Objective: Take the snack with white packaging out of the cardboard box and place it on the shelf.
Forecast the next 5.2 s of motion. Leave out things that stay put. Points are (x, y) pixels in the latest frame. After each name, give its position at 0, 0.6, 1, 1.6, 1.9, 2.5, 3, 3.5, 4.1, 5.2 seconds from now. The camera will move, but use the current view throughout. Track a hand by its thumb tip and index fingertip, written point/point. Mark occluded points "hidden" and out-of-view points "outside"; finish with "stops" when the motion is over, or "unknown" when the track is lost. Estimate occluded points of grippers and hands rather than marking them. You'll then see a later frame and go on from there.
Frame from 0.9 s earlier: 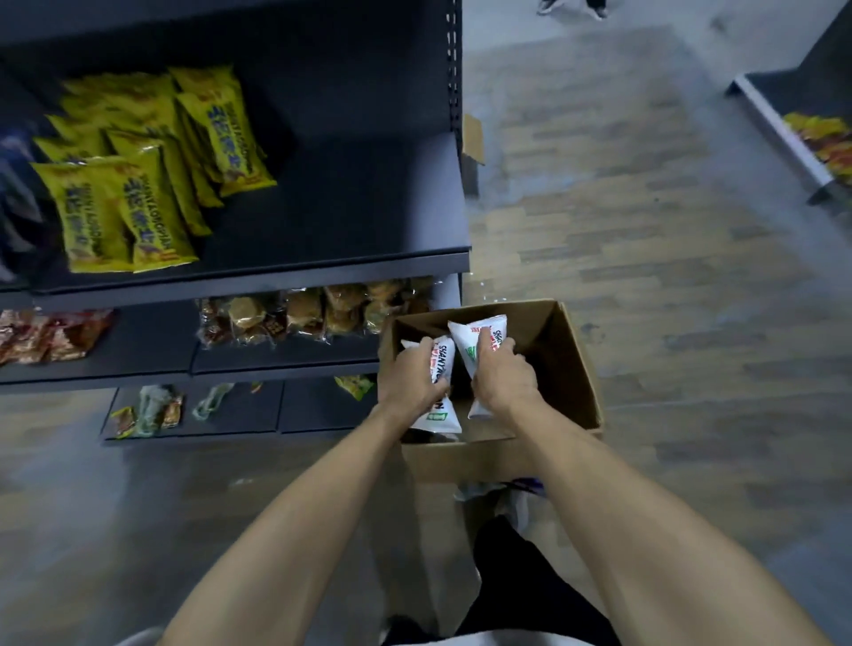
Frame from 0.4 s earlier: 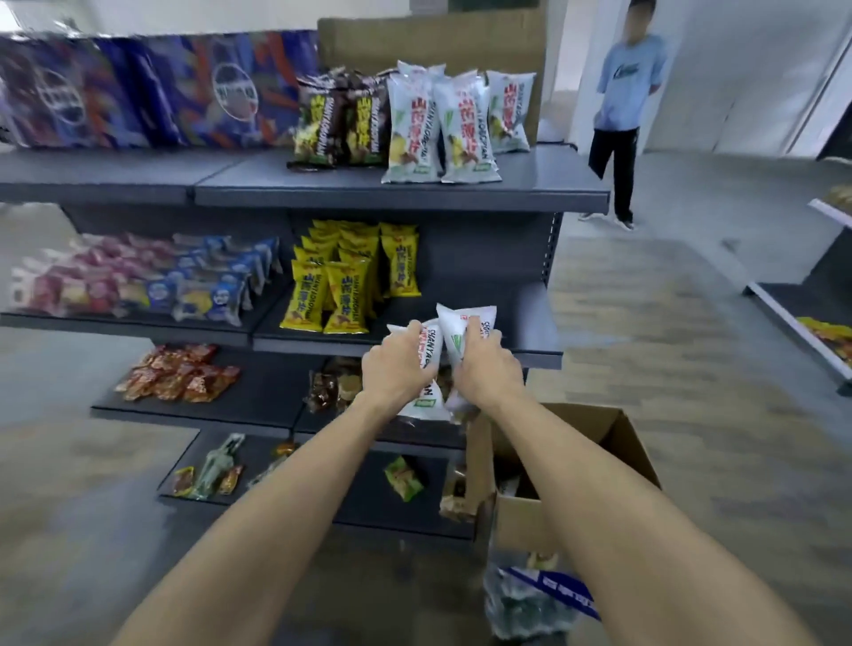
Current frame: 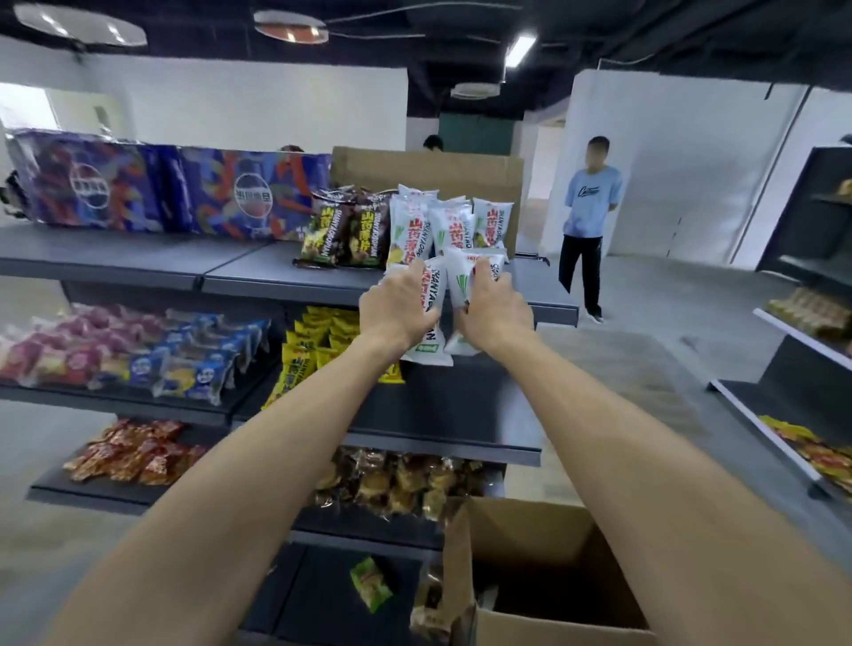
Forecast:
white snack bag: (426, 313) (467, 239) (472, 240) (461, 239) (464, 241) (512, 232) (501, 244) (508, 242) (501, 246) (501, 246)
white snack bag: (473, 297) (519, 247) (500, 236) (486, 240) (485, 239) (480, 230) stops
left hand: (436, 301)/(420, 277) (478, 229)/(463, 209) (487, 226)/(474, 202) (474, 228)/(461, 202) (475, 229)/(461, 205) (515, 228)/(511, 207) (515, 238)/(495, 208) (518, 248)/(524, 235) (510, 382)/(504, 376) (471, 533)/(464, 531)
right hand: (468, 305)/(482, 264) (524, 248)/(536, 219) (504, 235)/(518, 212) (478, 237)/(499, 217) (474, 236)/(499, 214) (560, 255)/(571, 231) (590, 300)/(590, 280) (608, 335)/(604, 309) (550, 441)/(544, 426) (503, 616)/(501, 606)

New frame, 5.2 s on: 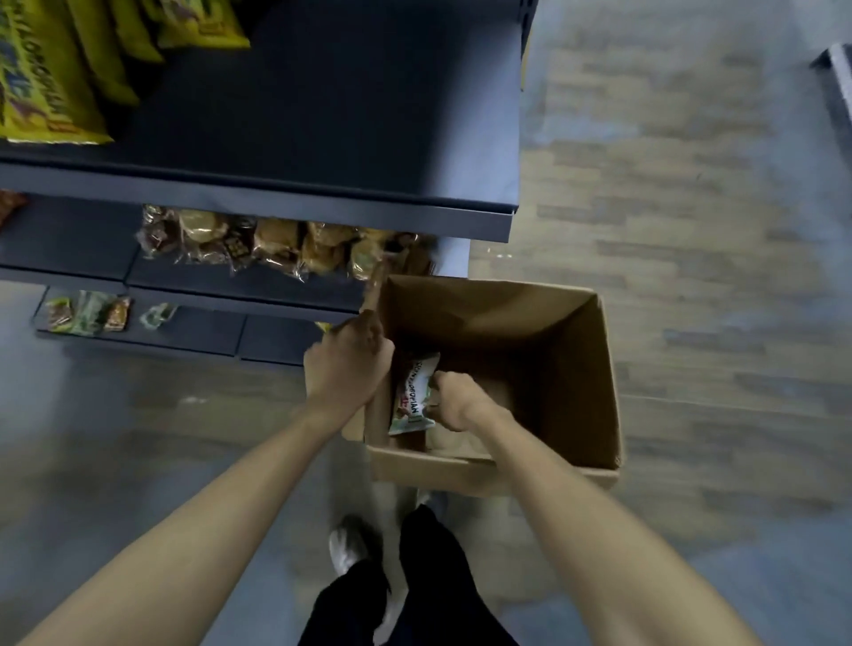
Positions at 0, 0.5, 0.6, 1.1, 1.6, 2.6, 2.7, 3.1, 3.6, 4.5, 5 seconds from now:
white snack bag: (414, 394) (418, 386) (419, 385) (423, 378) (436, 372) hidden hidden hidden hidden hidden hidden
left hand: (380, 339)/(371, 334) (372, 349)/(372, 343) (374, 351)/(372, 344) (393, 354)/(387, 340) (395, 355)/(391, 336) unknown

